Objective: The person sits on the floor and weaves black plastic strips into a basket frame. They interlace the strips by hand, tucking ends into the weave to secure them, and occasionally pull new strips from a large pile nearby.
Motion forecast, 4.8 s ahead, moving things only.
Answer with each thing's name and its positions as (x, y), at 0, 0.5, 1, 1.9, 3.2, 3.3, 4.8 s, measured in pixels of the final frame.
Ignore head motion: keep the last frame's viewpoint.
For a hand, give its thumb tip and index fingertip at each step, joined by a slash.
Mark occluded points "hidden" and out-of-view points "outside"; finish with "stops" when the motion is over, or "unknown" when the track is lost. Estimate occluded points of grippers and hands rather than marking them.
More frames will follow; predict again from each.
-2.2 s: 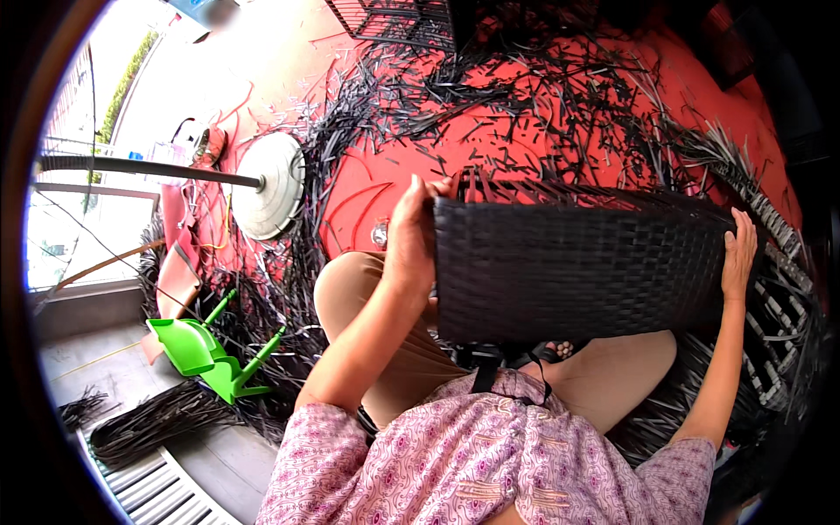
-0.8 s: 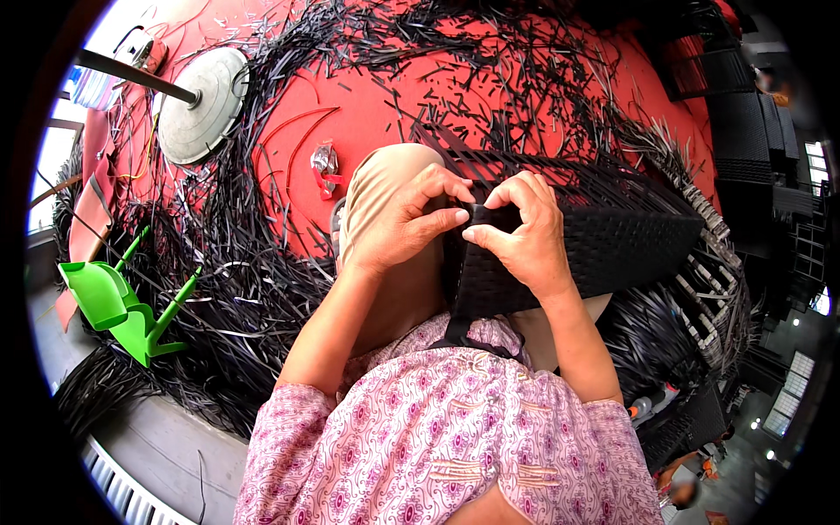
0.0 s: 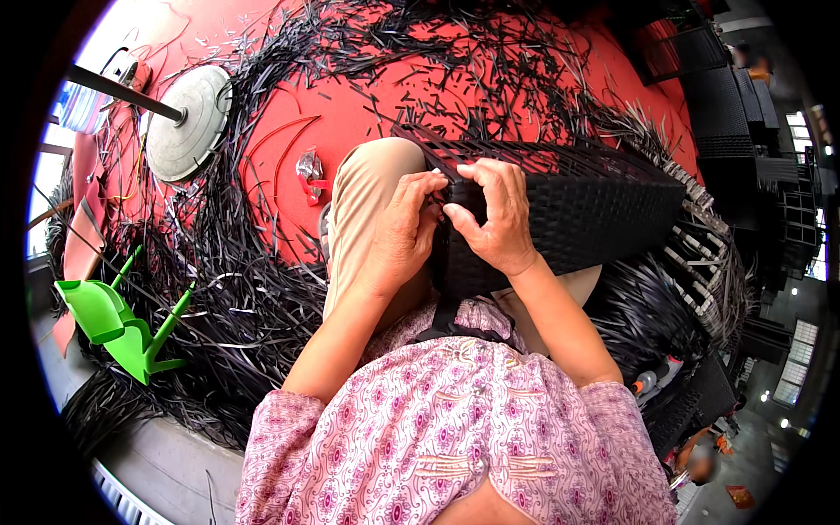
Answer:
black woven basket frame: (551, 214) (575, 217) (562, 220) (525, 208) (511, 196) (509, 188) (499, 113)
left hand: (433, 210)/(444, 181) (428, 234)/(423, 170) (424, 213)/(414, 182) (398, 204)/(411, 215) (398, 181)/(422, 182) (396, 172)/(418, 174) (424, 53)/(413, 52)
right hand: (455, 206)/(467, 173) (444, 184)/(462, 166) (453, 200)/(466, 168) (425, 190)/(436, 169) (439, 125)/(458, 139) (442, 118)/(463, 134) (624, 102)/(590, 93)

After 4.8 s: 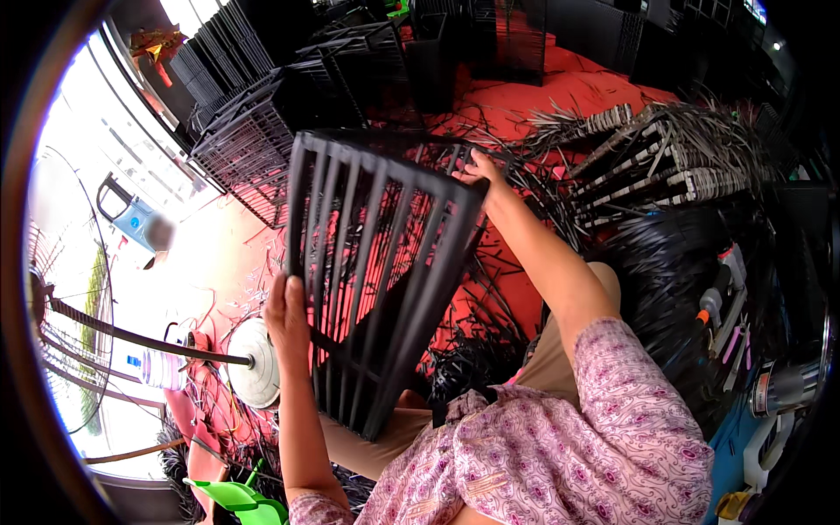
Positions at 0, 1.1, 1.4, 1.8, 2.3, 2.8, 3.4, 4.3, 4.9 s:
black woven basket frame: (381, 262) (446, 133) (488, 168) (456, 211) (459, 229) (477, 226) (482, 213) (485, 218) (470, 200)
grey and red pneumatic staple gun: (719, 286) (719, 286) (719, 286) (719, 286) (719, 286) (719, 286) (719, 274) (742, 383) (753, 360)
left hand: (290, 289)/(296, 286) (353, 284)/(339, 264) (413, 215)/(395, 182) (423, 235)/(403, 208) (413, 213)/(396, 191) (399, 225)/(393, 202) (399, 227)/(396, 208) (399, 228)/(397, 209) (398, 240)/(391, 220)
right hand: (464, 156)/(453, 172) (394, 146)/(406, 118) (440, 287)/(443, 265) (433, 332)/(435, 302) (448, 365)/(449, 336) (681, 282)/(691, 276) (712, 277)/(727, 273) (726, 392)/(748, 379) (746, 237)/(745, 231)

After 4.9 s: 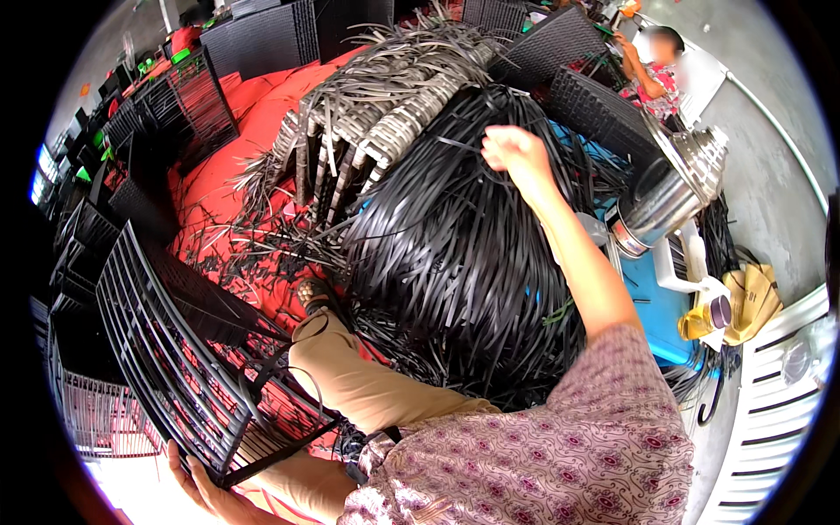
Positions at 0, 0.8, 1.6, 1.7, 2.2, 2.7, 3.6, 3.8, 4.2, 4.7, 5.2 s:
black woven basket frame: (203, 357) (199, 352) (203, 356) (205, 353) (280, 349) stops
bundle of long black plastic strips: hidden (445, 165) (451, 166) (451, 166) (454, 183) (454, 187) (409, 177) (407, 178) (421, 169) (423, 161) (412, 83)
left hand: (188, 460)/(173, 442) (194, 464)/(178, 452) (186, 462)/(171, 443) (180, 459)/(163, 442) (188, 150)/(181, 124) (499, 167)/(443, 159) (431, 154)/(416, 149) (429, 152)/(416, 149) (458, 142)/(415, 132) (431, 142)/(415, 144) (440, 92)/(412, 85)
right hand: (495, 143)/(491, 135) (449, 122)/(457, 124) (486, 115)/(487, 120) (487, 115)/(490, 120) (487, 149)/(487, 153) (443, 191)/(453, 195) (459, 197)/(458, 185) (451, 175)/(458, 166) (427, 173)/(426, 151) (449, 158)/(440, 157) (428, 95)/(432, 74)

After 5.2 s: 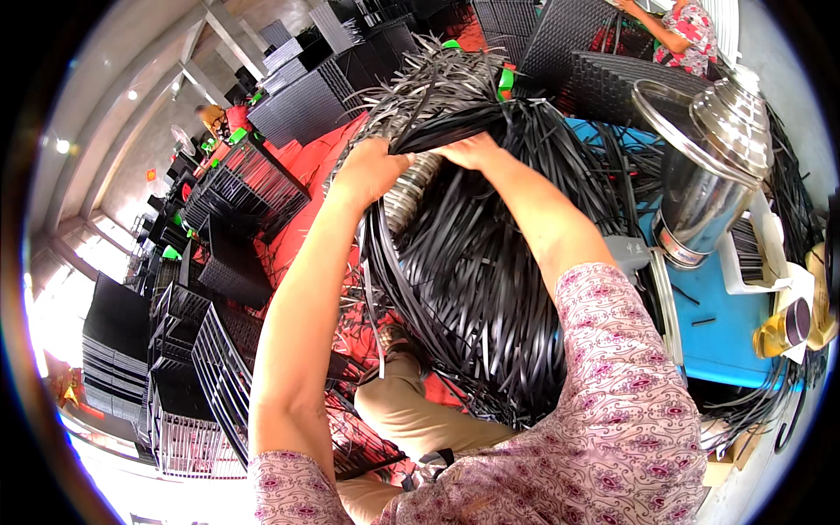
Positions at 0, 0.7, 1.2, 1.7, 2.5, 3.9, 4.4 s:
bundle of long black plastic strips: (400, 147) (184, 187) (142, 299) (163, 301) (285, 444) (496, 354) (265, 481)
left hand: (411, 159)/(390, 158) (144, 218)/(147, 240) (132, 298)/(137, 318) (168, 330)/(174, 340) outside/(330, 523) (279, 509)/(283, 482) (249, 485)/(245, 453)
right hand: (430, 147)/(430, 122) (484, 135)/(491, 122) (504, 112)/(508, 113) (216, 364)/(215, 327) (219, 250)/(228, 248) unknown

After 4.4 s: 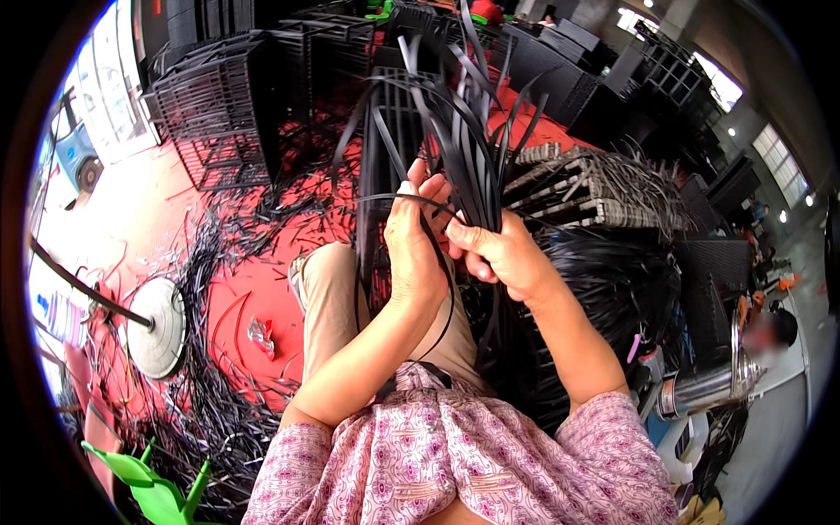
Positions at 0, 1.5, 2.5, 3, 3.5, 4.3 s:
bundle of long black plastic strips: (483, 210) (410, 234) (401, 255) (391, 262) stops
left hand: (406, 186)/(419, 167) (379, 234)/(371, 214) (321, 214)/(325, 211) (349, 216)/(335, 192) (308, 190)/(255, 158) (377, 254)/(357, 236)
right hand: (452, 222)/(453, 235) (402, 293)/(402, 291) (401, 314)/(400, 312) (392, 318)/(393, 316) stops

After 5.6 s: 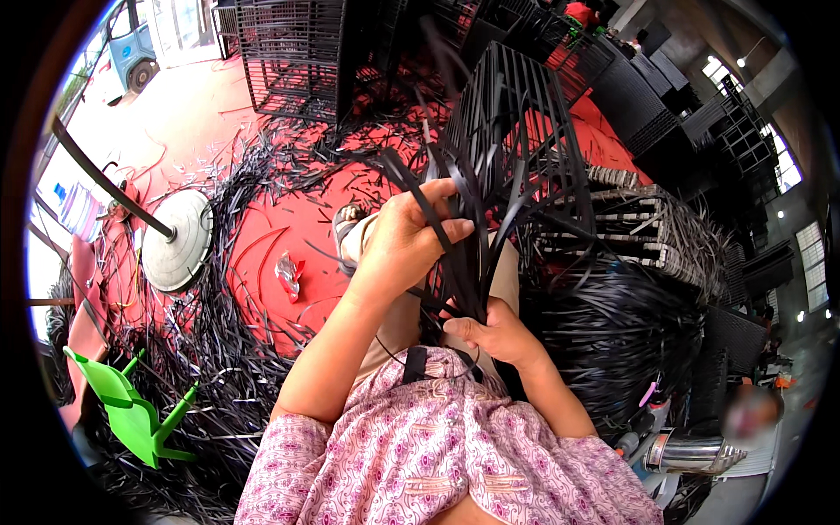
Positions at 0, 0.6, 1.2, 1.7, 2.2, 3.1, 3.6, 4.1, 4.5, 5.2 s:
bundle of long black plastic strips: (469, 262) (462, 267) (494, 241) (381, 248) (469, 245) (647, 183) (542, 135) (130, 119) (482, 227) (496, 274)
left hand: (464, 229)/(458, 197) (422, 180)/(424, 172) (360, 247)/(358, 227) (394, 225)/(397, 232) (407, 164)/(422, 178) unknown
right hand: (446, 323)/(445, 310) (446, 324)/(443, 311) (465, 270)/(467, 281) (435, 309)/(442, 287) (561, 347)/(570, 312) (652, 263)/(665, 250) unknown

